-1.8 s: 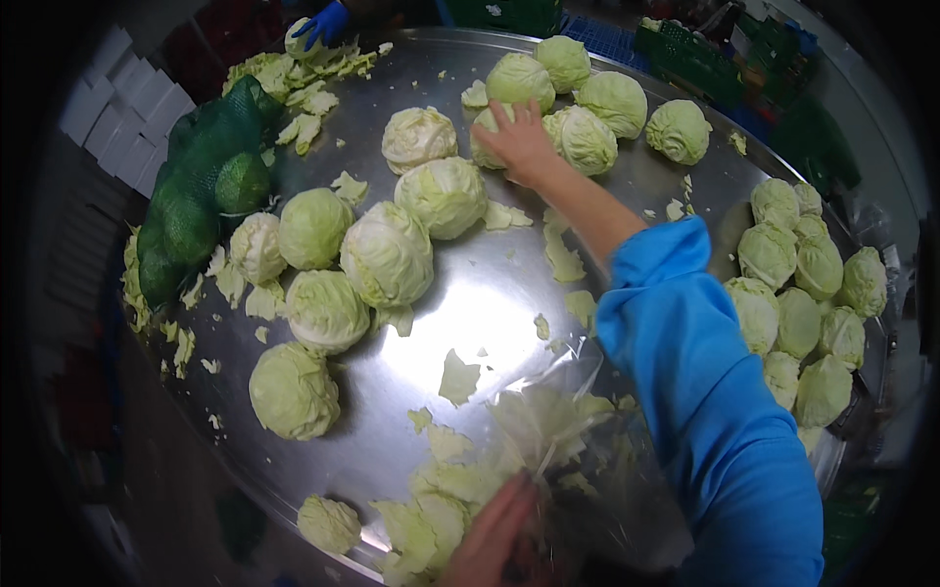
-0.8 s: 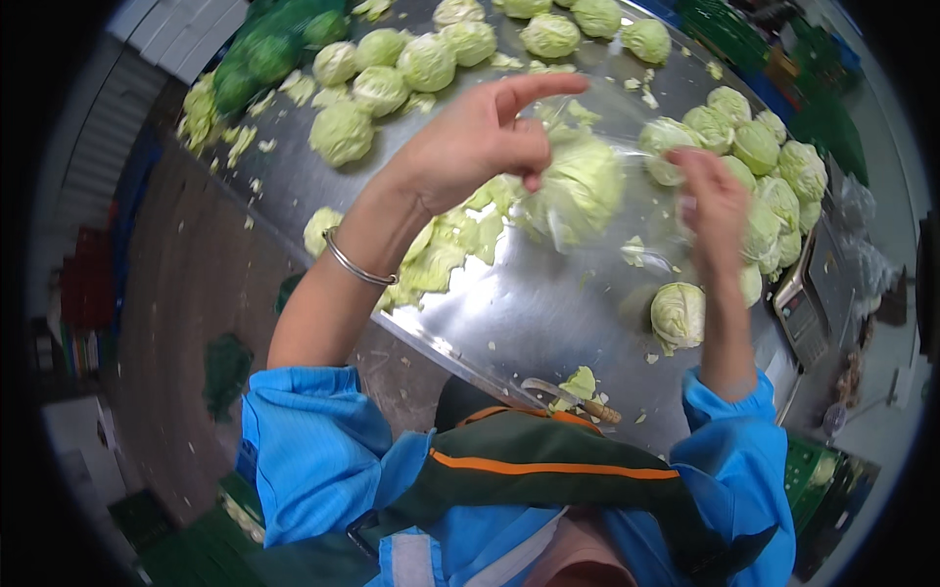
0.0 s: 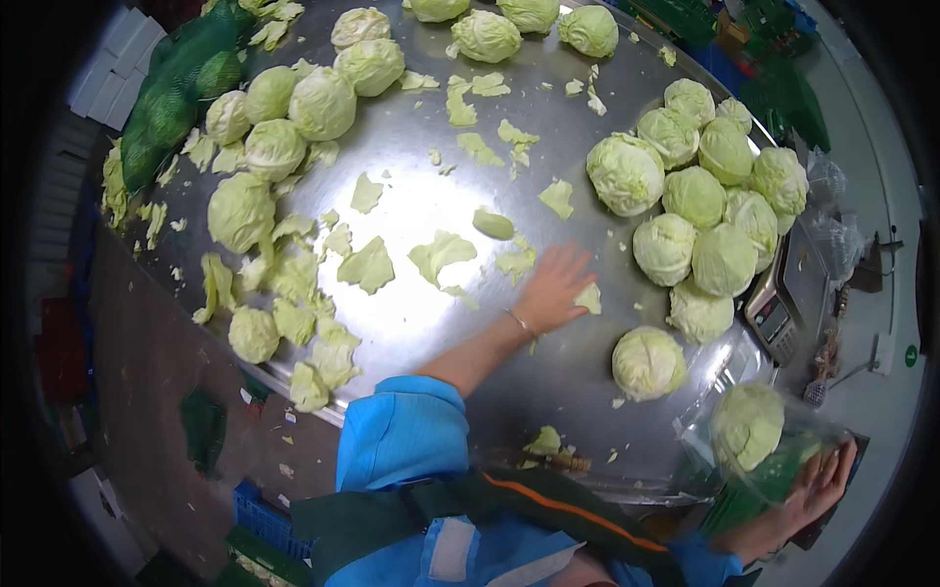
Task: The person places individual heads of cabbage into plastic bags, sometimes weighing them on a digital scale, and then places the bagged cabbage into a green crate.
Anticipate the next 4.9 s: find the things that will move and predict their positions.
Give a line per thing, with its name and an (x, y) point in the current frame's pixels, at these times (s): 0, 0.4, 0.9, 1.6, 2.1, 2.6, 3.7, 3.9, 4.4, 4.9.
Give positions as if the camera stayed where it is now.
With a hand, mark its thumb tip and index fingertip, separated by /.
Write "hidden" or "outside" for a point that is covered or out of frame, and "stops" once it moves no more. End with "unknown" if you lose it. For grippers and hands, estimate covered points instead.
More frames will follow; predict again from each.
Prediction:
clear plastic bag: (764, 440) (758, 416) (737, 369) (691, 391) (678, 380) (680, 389) (652, 363) (651, 361) (611, 363) (652, 339)
pale cabbage head: (694, 362) (735, 369) (722, 324) (673, 313) (667, 319) (661, 326) (629, 303) (641, 301) (573, 297) (629, 280)
green cabbage head: (748, 426) (724, 396) (714, 363) (651, 368) (614, 368) (624, 390) (605, 345) (610, 336) (561, 348) (614, 330)
large green cabbage head: (241, 211) (241, 211) (241, 211) (244, 195) (506, 192) (578, 209) stops
small cabbage head: (254, 335) (254, 335) (254, 335) (254, 335) (254, 335) (233, 323) (484, 295) stops
loose cabbage leaves: (301, 286) (301, 286) (301, 286) (301, 286) (301, 286) (301, 286) (296, 196) (225, 261) (188, 253) (188, 253)
left hand: (565, 284)/(571, 251) (546, 188)/(538, 158) (570, 106)/(562, 82) (269, 196)/(211, 193) (491, 233)/(446, 157) (260, 344)/(218, 304) (408, 142)/(392, 119) (272, 226)/(259, 206) (382, 167)/(375, 142) (426, 110)/(428, 90)
right hand: (848, 456)/(848, 437) (841, 424)/(838, 409) (836, 379)/(828, 372) (826, 367)/(821, 373) (796, 363)/(797, 369) (793, 372)/(786, 370) (773, 369)/(773, 368) (763, 378)/(763, 378) (718, 364)/(721, 361) (775, 370)/(774, 371)

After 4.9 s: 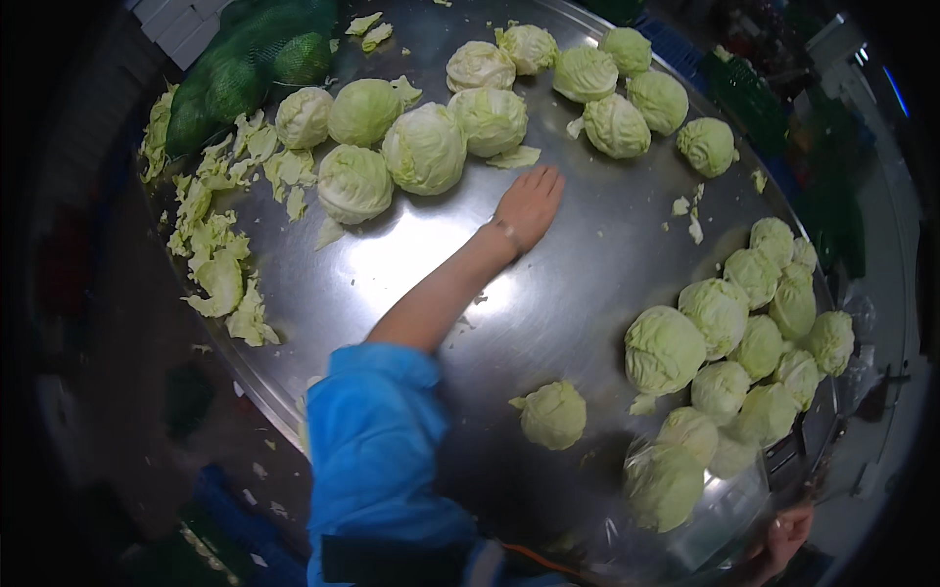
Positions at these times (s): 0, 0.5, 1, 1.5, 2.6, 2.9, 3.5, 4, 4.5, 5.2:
clear plastic bag: (690, 492) (679, 528) (649, 562) (614, 521) (570, 538) (567, 512) (574, 555) (557, 542) (581, 536) (560, 537)
pale cabbage head: (687, 437) (676, 470) (659, 551) (635, 481) (602, 501) (602, 501) (602, 501) (602, 501) (602, 501) (591, 474)
green cabbage head: (664, 484) (656, 520) (625, 570) (603, 532) (570, 539) stops
left hand: (533, 195)/(541, 172) (284, 299)/(281, 271) (614, 505)/(614, 481) (552, 504)/(544, 490) (527, 544)/(523, 545) (474, 549)/(477, 517) (492, 561)/(499, 557) (550, 576)/(545, 547) (596, 503)/(599, 490) (590, 493)/(591, 488)
right hand: (778, 537)/(776, 533) (772, 540)/(773, 539) (733, 564)/(735, 559) (664, 540)/(663, 534) outside outside (611, 575)/(615, 577) outside/(608, 584) outside (611, 477)/(613, 455)

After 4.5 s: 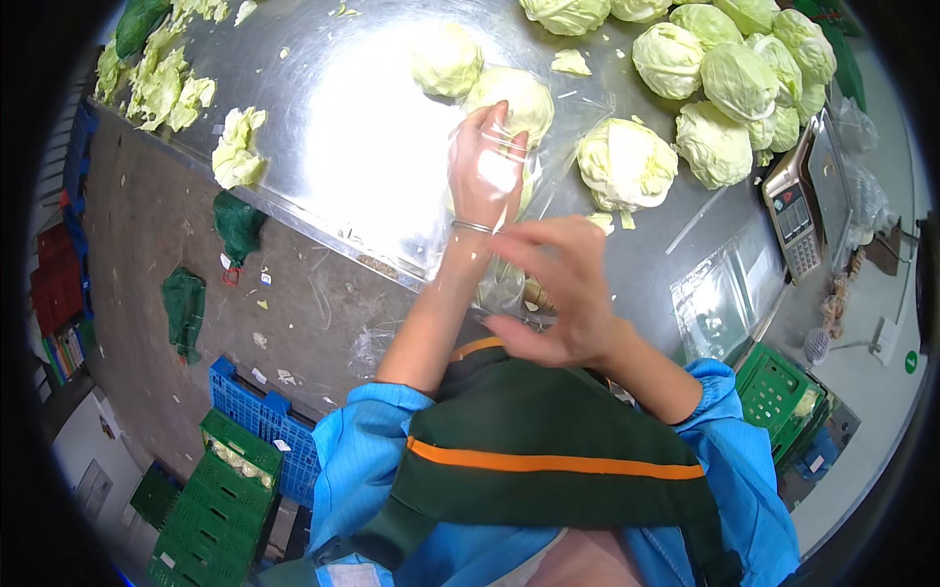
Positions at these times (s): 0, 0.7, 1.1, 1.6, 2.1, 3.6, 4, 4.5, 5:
clear plastic bag: (514, 198) (488, 211) (488, 210) (479, 213) (479, 229) (567, 271) (540, 285) (481, 299) (801, 394)
pale cabbage head: (513, 103) (501, 101) (500, 97) (501, 109) (500, 112) (529, 181) (510, 222) (495, 257) (759, 274)
green cabbage head: (496, 183) (496, 183) (496, 183) (496, 183) (496, 183) (535, 245) (507, 273) (469, 300) (794, 367)
left hand: (518, 139)/(508, 105) (514, 138)/(508, 123) (518, 127)/(512, 107) (437, 349)/(431, 335) (412, 247)/(434, 237) (441, 207)/(448, 207) (429, 202)/(435, 225) (429, 252)/(436, 275) (790, 493)/(785, 413)
right hand: (509, 296)/(498, 259) (534, 110)/(532, 90) (534, 108)/(535, 89) (529, 102)/(530, 89) (555, 273)/(526, 268) (738, 241)/(722, 222) (675, 247)/(663, 246) (532, 327)/(544, 284) (766, 431)/(809, 391)

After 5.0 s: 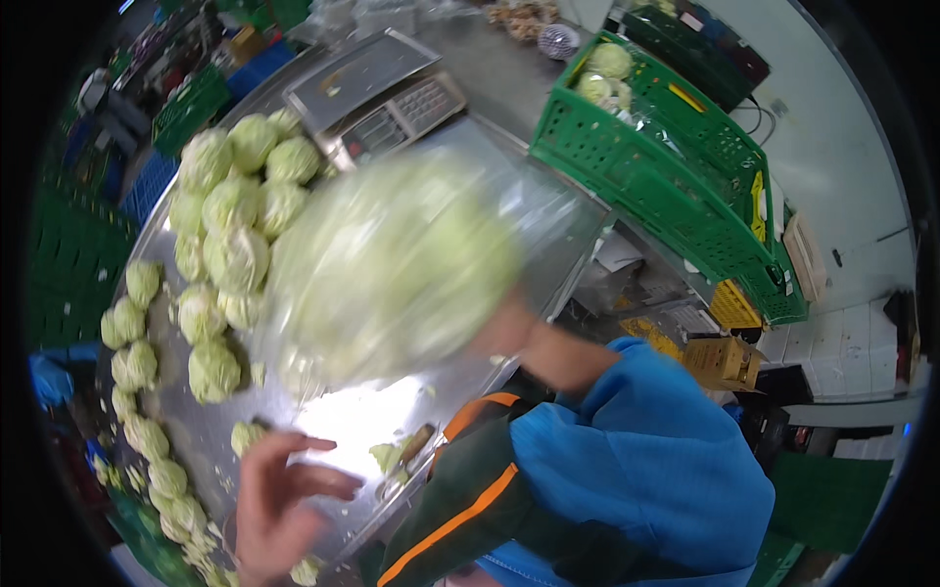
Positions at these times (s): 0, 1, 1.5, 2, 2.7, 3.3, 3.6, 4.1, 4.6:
clear plastic bag: (419, 264) (603, 92) hidden hidden hidden hidden hidden hidden hidden
small cabbage head: (250, 439) (250, 439) (250, 439) (250, 439) (250, 439) (250, 439) (251, 436) (374, 245) (473, 149)
crinkled cabbage head: hidden (140, 353) (140, 353) (141, 358) (244, 386) (383, 60) (390, 59) (384, 65) (384, 65)
large pale cabbage head: (165, 470) (165, 470) (165, 470) (165, 470) (169, 471) (173, 444) (181, 453) stops
left hand: (295, 503)/(304, 440) (450, 304)/(441, 293) (273, 463)/(254, 473) (141, 333)/(144, 376) (152, 458)/(133, 470) (200, 449)/(173, 439) (272, 430)/(242, 445) (413, 281)/(342, 248) (464, 259)/(460, 247)
right hand: (451, 331)/(438, 226) (603, 88)/(595, 83) (254, 316)/(238, 311) (295, 340)/(287, 327) (230, 340)/(235, 351) (383, 68)/(380, 33) (399, 71)/(390, 37) (402, 220)/(365, 241) (503, 115)/(451, 134)

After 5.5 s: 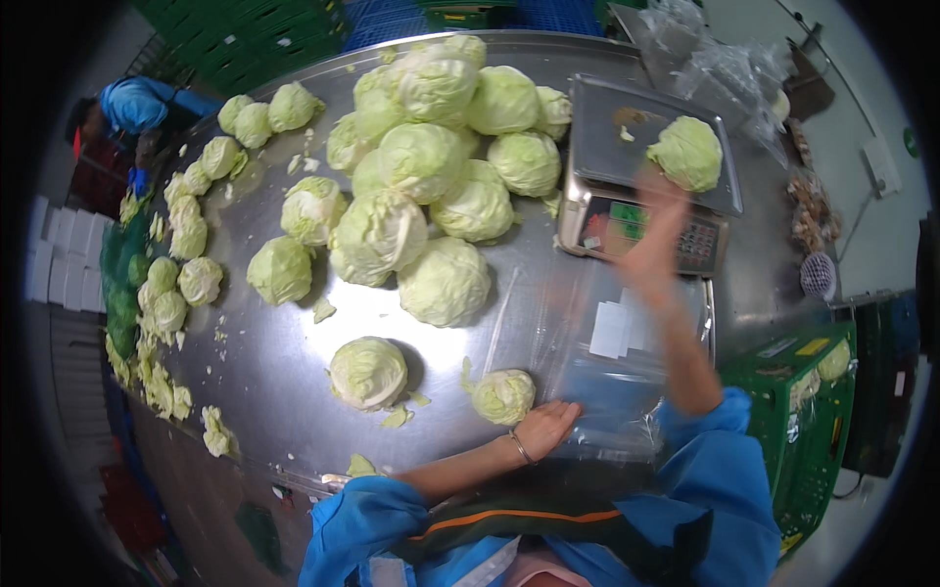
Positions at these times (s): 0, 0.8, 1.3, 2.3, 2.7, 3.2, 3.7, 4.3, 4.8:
crinkled cabbage head: (686, 154) (622, 467) (317, 479) (285, 395) (202, 401) (248, 347) (268, 342) (280, 337) (280, 337)
pale cabbage head: (150, 298) (150, 298) (150, 298) (150, 298) (150, 298) (150, 298) (158, 286) (119, 302) (363, 266)
clear plastic bag: (609, 389) (570, 408) (303, 444) (291, 379) (229, 402) (270, 341) (285, 335) (295, 337) (295, 337)
left hand: (573, 424)/(575, 416) (571, 468)/(609, 418) (287, 502)/(249, 474) (251, 425)/(237, 394) (175, 422)/(152, 385) (189, 327)/(163, 305) (174, 294)/(146, 281) (109, 337)/(127, 294) (226, 366)/(183, 311)
right hand: (601, 226)/(658, 172) (677, 476)/(655, 419) (333, 514)/(287, 441) (288, 377)/(303, 356) (206, 379)/(204, 374) (246, 342)/(243, 336) (258, 337)/(260, 329) (238, 345)/(234, 296) (388, 310)/(415, 243)

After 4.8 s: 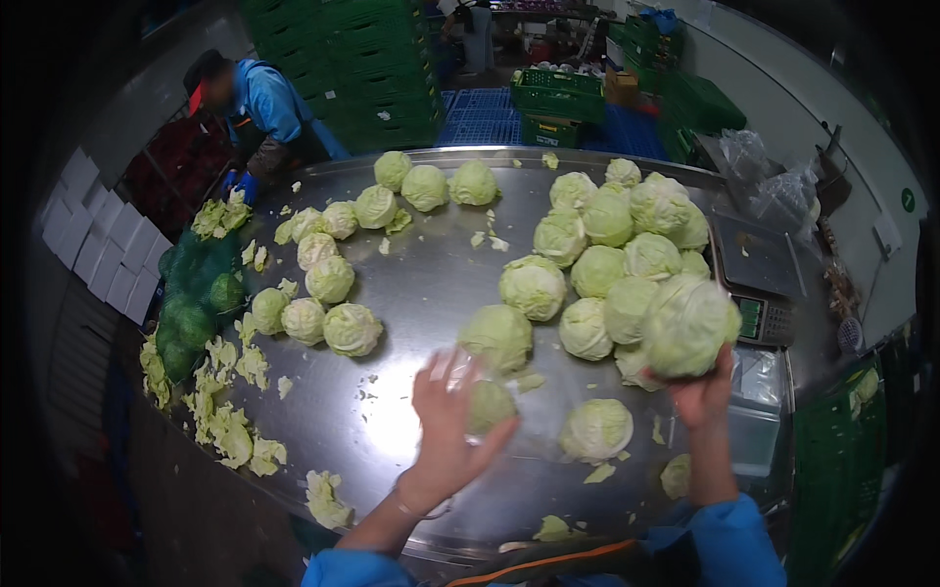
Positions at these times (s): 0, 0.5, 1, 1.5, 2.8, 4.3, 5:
crinkled cabbage head: (488, 406) (488, 406) (488, 406) (488, 406) (462, 414) (446, 440) (446, 440)
pale cabbage head: (687, 326) (774, 266) (790, 270) (790, 270) (500, 428) (468, 489) (468, 489)
clear plastic bag: (477, 404) (477, 404) (461, 412) (444, 411) (496, 405) (505, 452) (492, 463)
left hand: (510, 424)/(476, 357) (529, 446)/(475, 424) (476, 457)/(466, 444) (469, 457)/(467, 448) (471, 466)/(435, 420) (458, 522)/(458, 526) (447, 531)/(457, 537)
right hand: (726, 345)/(696, 316) (760, 266)/(789, 244) (566, 451)/(559, 417) (805, 264)/(817, 253) (524, 410)/(547, 375) (567, 486)/(562, 466) (462, 553)/(466, 546)

